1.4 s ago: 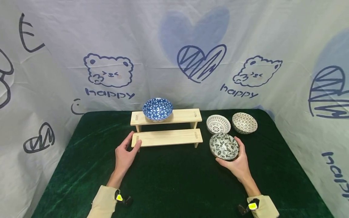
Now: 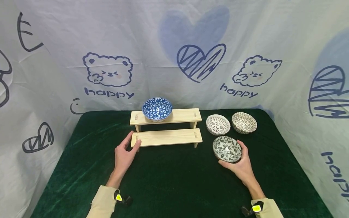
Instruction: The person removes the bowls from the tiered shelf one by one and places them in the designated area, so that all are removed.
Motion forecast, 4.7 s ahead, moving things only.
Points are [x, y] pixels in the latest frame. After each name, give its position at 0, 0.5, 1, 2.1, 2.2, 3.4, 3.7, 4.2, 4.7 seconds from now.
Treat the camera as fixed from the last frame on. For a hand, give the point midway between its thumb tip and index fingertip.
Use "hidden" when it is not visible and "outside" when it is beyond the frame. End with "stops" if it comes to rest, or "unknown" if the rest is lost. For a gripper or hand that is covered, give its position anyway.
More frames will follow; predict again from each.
right hand: [226, 147] [226, 148] [229, 137] [188, 119] [185, 118] [162, 110] [160, 108] [161, 109] [164, 110]

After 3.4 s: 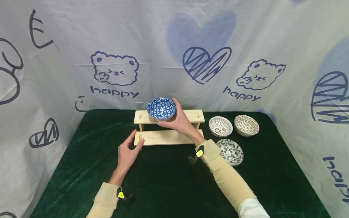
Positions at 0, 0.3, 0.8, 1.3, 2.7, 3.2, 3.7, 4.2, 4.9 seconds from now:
blue patterned bowl: [161, 109] [161, 109] [162, 109] [165, 110] [195, 123] [203, 124] [215, 127] [231, 133] [252, 140]
right hand: [166, 110] [165, 108] [165, 109] [168, 110] [196, 121] [203, 123] [215, 125] [230, 130] [250, 137]

